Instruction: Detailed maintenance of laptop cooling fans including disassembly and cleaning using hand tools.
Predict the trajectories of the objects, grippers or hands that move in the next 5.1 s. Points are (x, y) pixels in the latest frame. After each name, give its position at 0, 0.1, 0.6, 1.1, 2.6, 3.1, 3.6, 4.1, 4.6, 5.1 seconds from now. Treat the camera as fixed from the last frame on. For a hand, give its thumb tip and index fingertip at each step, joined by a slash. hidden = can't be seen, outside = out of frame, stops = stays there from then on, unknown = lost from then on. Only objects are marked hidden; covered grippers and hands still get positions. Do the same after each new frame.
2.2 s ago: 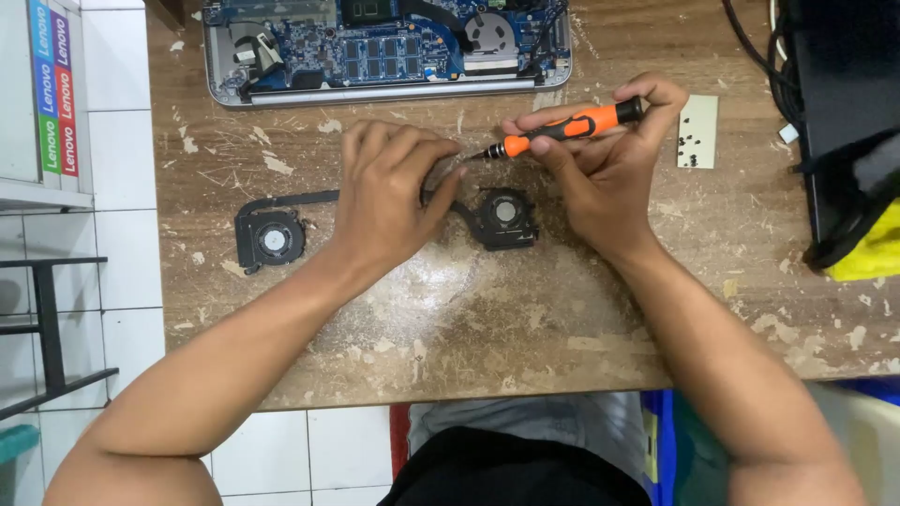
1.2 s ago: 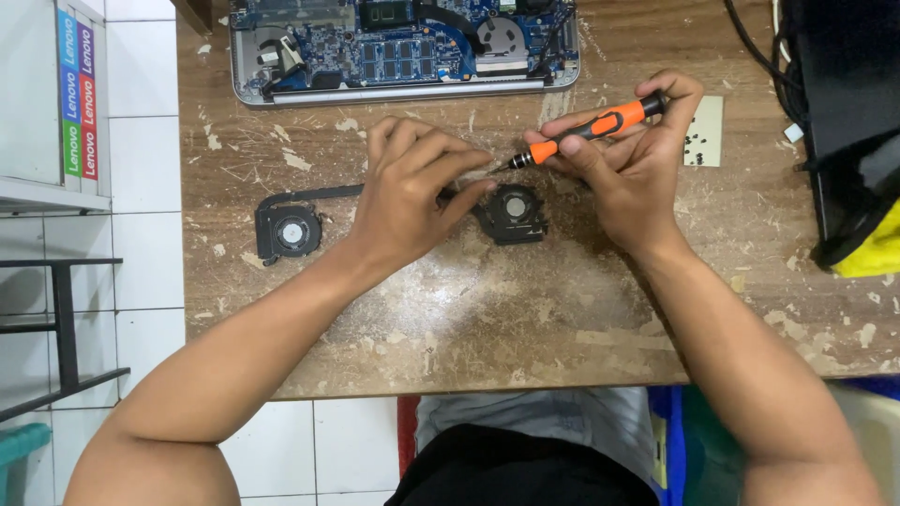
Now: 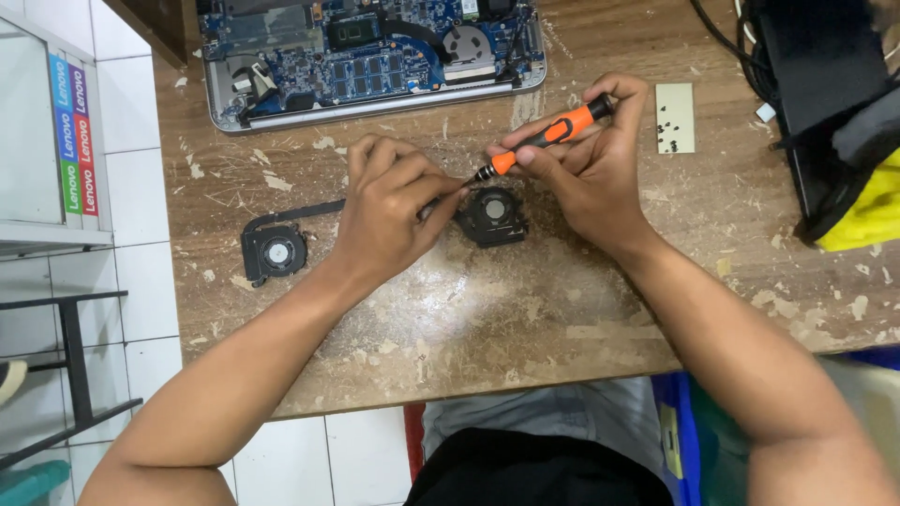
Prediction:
orange and black screwdriver: (546, 136) (546, 135) (542, 136) (539, 138) (503, 162) (512, 156) (526, 149) (531, 151) (536, 149) (522, 151)
left hand: (469, 196)/(461, 186) (468, 197)/(460, 189) (470, 205)/(461, 195) (473, 207)/(464, 195) (480, 218)/(472, 183) (480, 218)/(472, 188) (477, 215)/(472, 194) (477, 214)/(472, 197) (478, 212)/(469, 201) (482, 224)/(474, 187)
right hand: (524, 149)/(583, 111) (526, 146)/(583, 110) (522, 149)/(574, 108) (519, 151)/(570, 101) (482, 189)/(518, 136) (492, 181)/(533, 124) (501, 178)/(560, 111) (501, 173)/(567, 111) (496, 173)/(577, 110) (496, 178)/(553, 114)

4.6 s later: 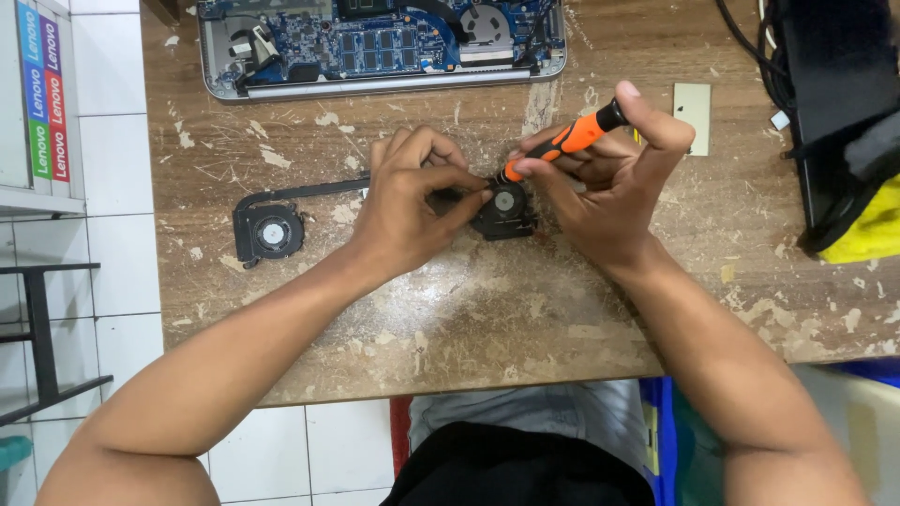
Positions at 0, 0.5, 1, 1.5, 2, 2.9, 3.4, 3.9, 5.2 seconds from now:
orange and black screwdriver: (564, 141) (547, 142) (534, 150) (531, 152) (519, 163) (508, 159) (505, 156) (483, 169) (572, 123)
left hand: (488, 203)/(480, 190) (491, 215)/(486, 177) (489, 215)/(482, 183) (491, 216)/(484, 181) (489, 218)/(483, 182) (488, 212)/(482, 182) (495, 212)/(481, 180) (483, 217)/(468, 195) (444, 170)/(461, 149)
right hand: (516, 164)/(616, 101) (514, 169)/(588, 104) (507, 174)/(561, 115) (503, 176)/(556, 118) (497, 188)/(540, 137) (489, 179)/(521, 136) (487, 183)/(515, 135) (479, 197)/(473, 149) (538, 144)/(627, 81)

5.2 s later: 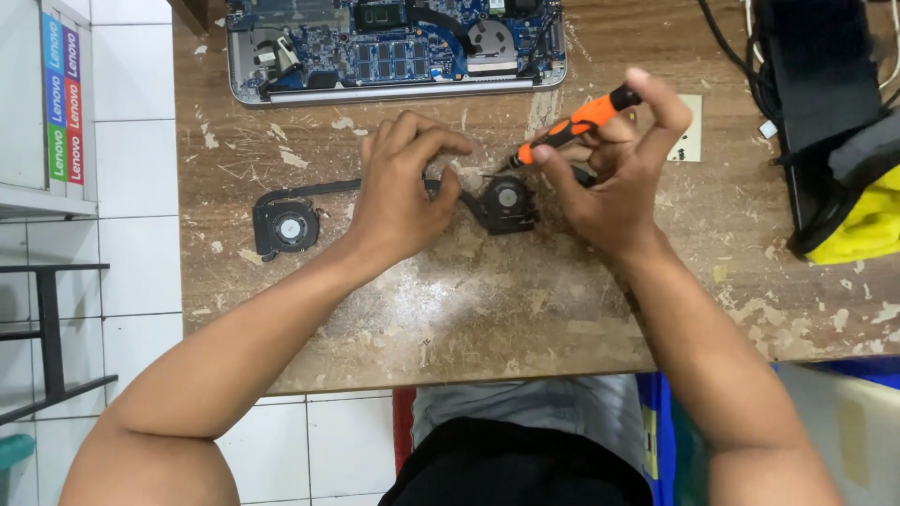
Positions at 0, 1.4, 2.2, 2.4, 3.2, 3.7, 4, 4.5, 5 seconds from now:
orange and black screwdriver: (574, 126) (516, 133) (549, 125) (549, 126) (548, 134) (582, 121) (614, 114) (577, 141) (571, 151)
left hand: (454, 170)/(471, 151) (441, 158)/(439, 130) (465, 158)/(458, 141) (466, 161)/(458, 140) (473, 172)/(459, 154) (507, 226)/(486, 144) (499, 243)/(501, 171) (487, 241)/(497, 180) (487, 236)/(503, 213)
right hand: (543, 146)/(624, 87) (508, 145)/(540, 120) (542, 129)/(579, 109) (537, 135)/(577, 107) (516, 157)/(568, 103) (554, 134)/(634, 61) (586, 123)/(672, 52) (545, 163)/(619, 101) (539, 171)/(604, 109)

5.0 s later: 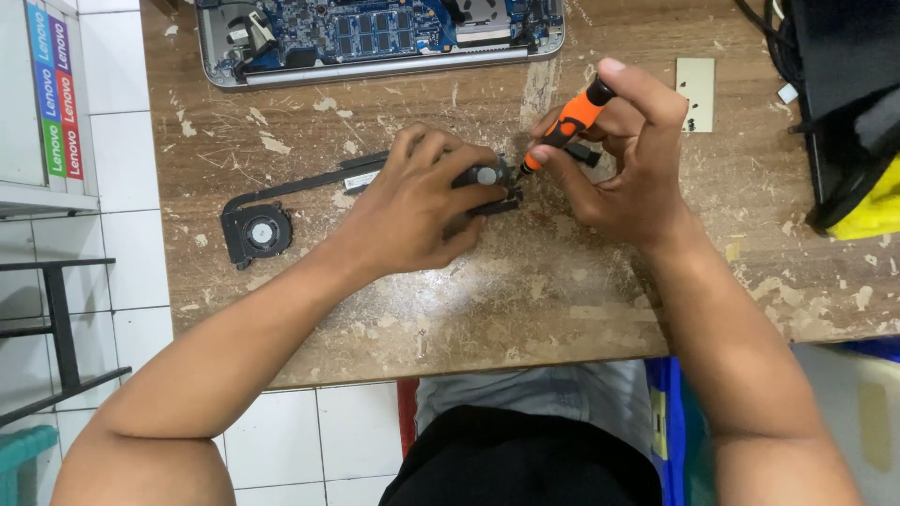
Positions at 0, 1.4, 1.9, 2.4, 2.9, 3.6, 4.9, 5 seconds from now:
orange and black screwdriver: (567, 126) (502, 152) (495, 154) (476, 170) (478, 175) (474, 174) (562, 104) (552, 111)
left hand: (481, 222)/(498, 197) (483, 221)/(486, 141) (483, 222)/(486, 142) (480, 224)/(486, 143) (477, 223)/(490, 145) (487, 224)/(483, 139) (438, 151)/(439, 111) (423, 145)/(423, 108)
right hand: (533, 150)/(600, 78) (483, 181)/(526, 127) (480, 183)/(516, 127) (478, 196)/(487, 153) (470, 195)/(487, 158) (478, 195)/(481, 161) (529, 121)/(600, 86) (520, 125)/(585, 100)

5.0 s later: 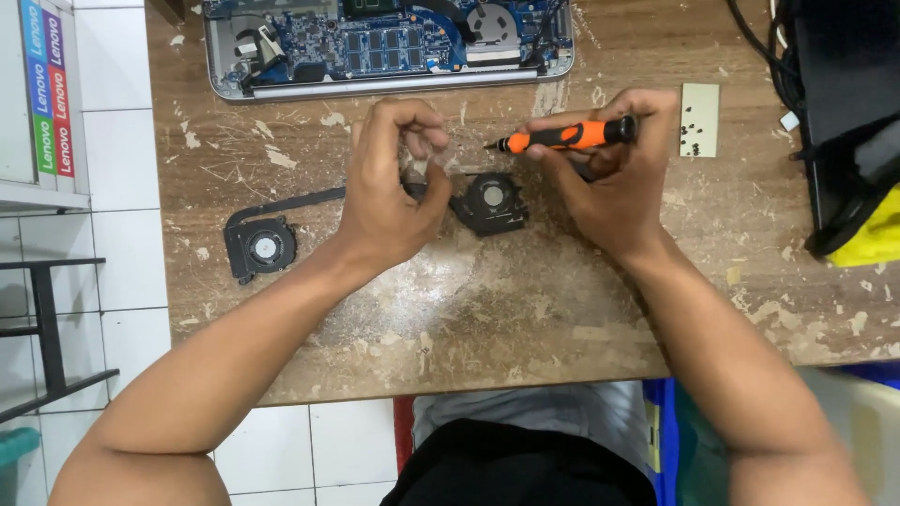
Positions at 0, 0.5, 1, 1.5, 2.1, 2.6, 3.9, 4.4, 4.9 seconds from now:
orange and black screwdriver: (567, 136) (554, 135) (576, 127) (580, 130) (572, 130) (569, 133) (571, 157) (557, 158) (551, 161)
left hand: (433, 163)/(437, 128) (453, 168)/(458, 147) (476, 172)/(475, 155) (481, 174)/(477, 164) (485, 176)/(479, 172) (485, 178)/(477, 178) (501, 244)/(508, 209) stops
right hand: (533, 147)/(600, 127) (528, 144)/(584, 121) (554, 134)/(614, 97) (559, 135)/(616, 101) (565, 136)/(605, 100) (562, 140)/(604, 103) (540, 189)/(600, 113) (533, 188)/(577, 116) (530, 191)/(569, 119)

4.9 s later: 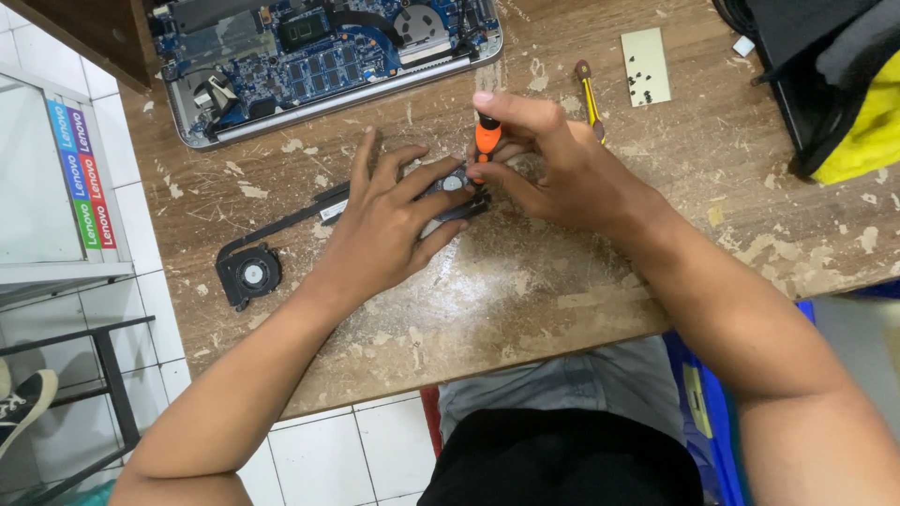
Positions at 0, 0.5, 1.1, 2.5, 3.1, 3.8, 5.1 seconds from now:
orange and black screwdriver: (485, 142) (480, 161) (478, 162) (475, 163) (476, 167) (477, 156) (515, 127)
right hand: (478, 175)/(485, 99) (479, 192)/(476, 135) (477, 190)/(474, 133) (461, 198)/(464, 142) (483, 193)/(475, 151) (469, 179)/(476, 133) (502, 161)/(530, 89)

